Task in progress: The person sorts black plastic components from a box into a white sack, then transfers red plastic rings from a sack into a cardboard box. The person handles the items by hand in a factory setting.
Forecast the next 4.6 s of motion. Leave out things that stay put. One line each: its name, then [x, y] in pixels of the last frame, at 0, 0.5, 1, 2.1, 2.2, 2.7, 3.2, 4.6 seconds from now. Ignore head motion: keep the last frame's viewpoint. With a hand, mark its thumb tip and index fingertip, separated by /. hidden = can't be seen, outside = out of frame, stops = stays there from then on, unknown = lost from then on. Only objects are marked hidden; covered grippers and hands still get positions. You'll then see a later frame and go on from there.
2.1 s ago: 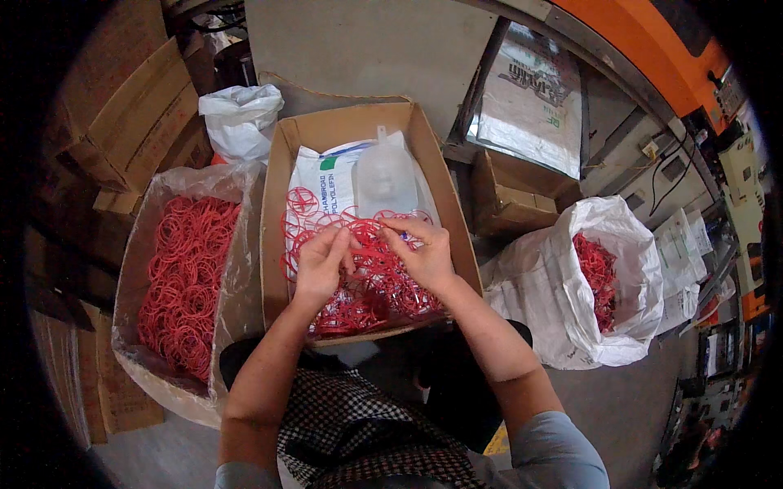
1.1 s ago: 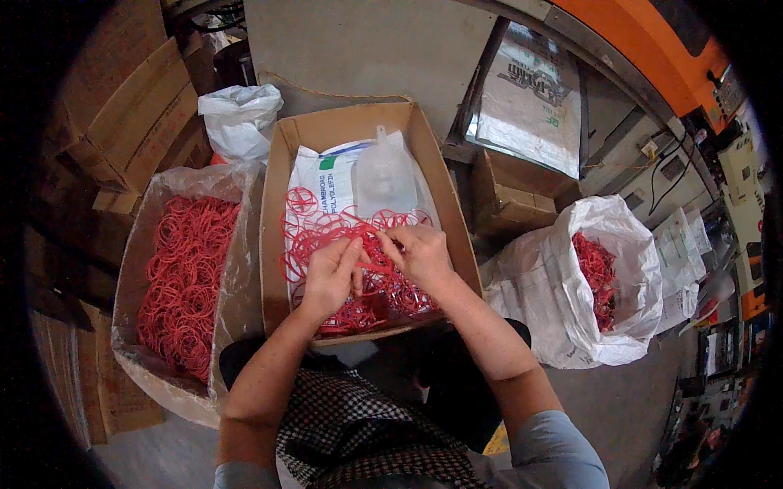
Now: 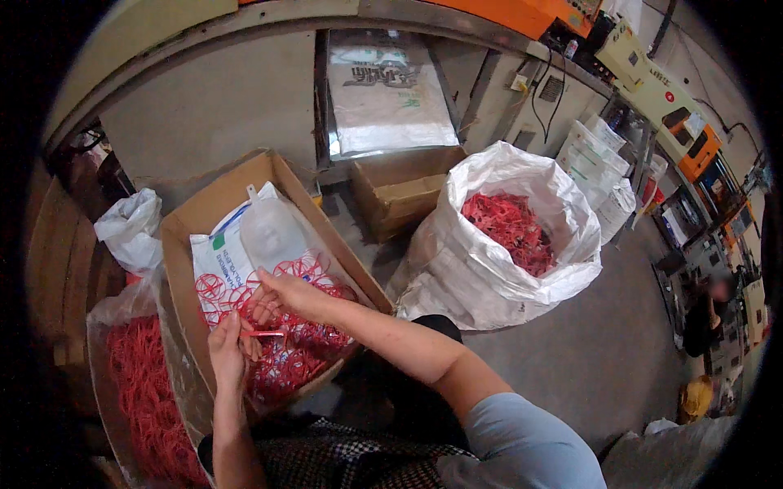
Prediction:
left hand: [230, 315]/[246, 331] [233, 312]/[251, 326] [236, 311]/[253, 320] [236, 338]/[238, 332] [228, 332]/[234, 329] [209, 277]/[210, 289] [446, 295]/[429, 313] [656, 127]/[659, 132]
right hand: [262, 269]/[254, 307] [289, 241]/[261, 279] [298, 239]/[287, 252] [284, 310]/[289, 280] [299, 323]/[307, 292] [543, 476]/[561, 466] [663, 355]/[668, 343] [615, 153]/[607, 142]

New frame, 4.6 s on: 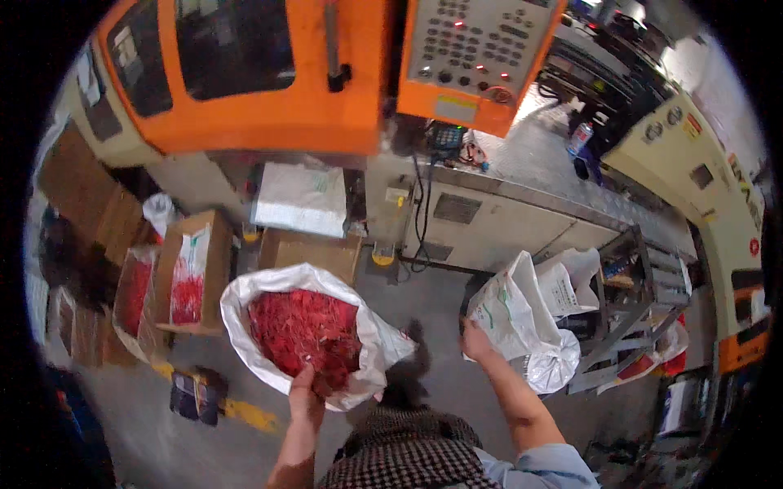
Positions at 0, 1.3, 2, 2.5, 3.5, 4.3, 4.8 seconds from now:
red plastic ring: hidden [348, 343] [341, 298] [334, 305] [318, 324] [249, 388] [300, 383]
crumpled white rag: hidden hidden [386, 170] [332, 248] [308, 316] [244, 289] [262, 366]
left hand: [309, 364]/[318, 371] [341, 353]/[356, 351] [329, 302]/[343, 303] [325, 266]/[341, 272] [284, 337]/[300, 347] [254, 427]/[280, 418] [275, 390]/[295, 396]
right hand: [460, 338]/[465, 319] [393, 148]/[395, 143] [399, 176]/[401, 165] [355, 250]/[332, 233] [322, 299]/[310, 298] [258, 281]/[240, 278] [291, 360]/[271, 362]

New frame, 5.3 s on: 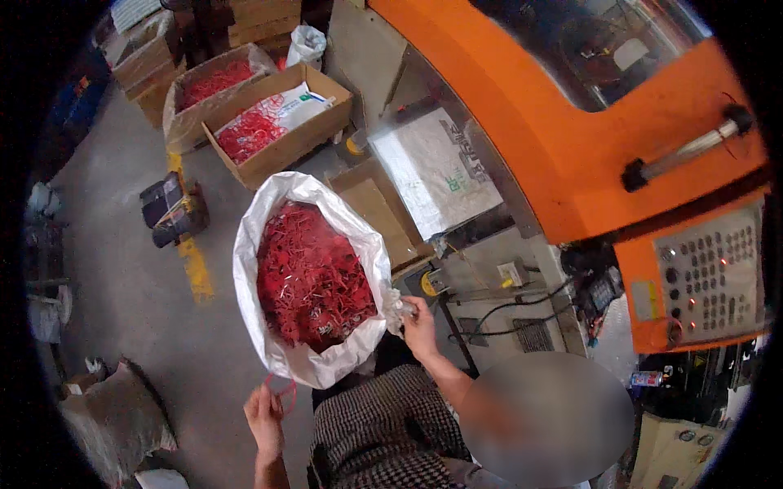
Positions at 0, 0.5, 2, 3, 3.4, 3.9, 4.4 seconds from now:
red plastic ring: [280, 394] hidden hidden [349, 366] [358, 369] [366, 371] [367, 370]
crumpled white rag: [394, 309] [465, 207] [413, 215] [500, 198] stops
left hand: [265, 390]/[273, 404] [321, 426]/[323, 425] [335, 367]/[339, 373] [341, 360]/[344, 367] [343, 362]/[346, 369] stops
right hand: [405, 311]/[406, 300] [459, 207]/[461, 202] [422, 216]/[417, 212] [492, 203]/[496, 198] [489, 203]/[493, 201] [490, 198]/[494, 198] [483, 201]/[488, 201]

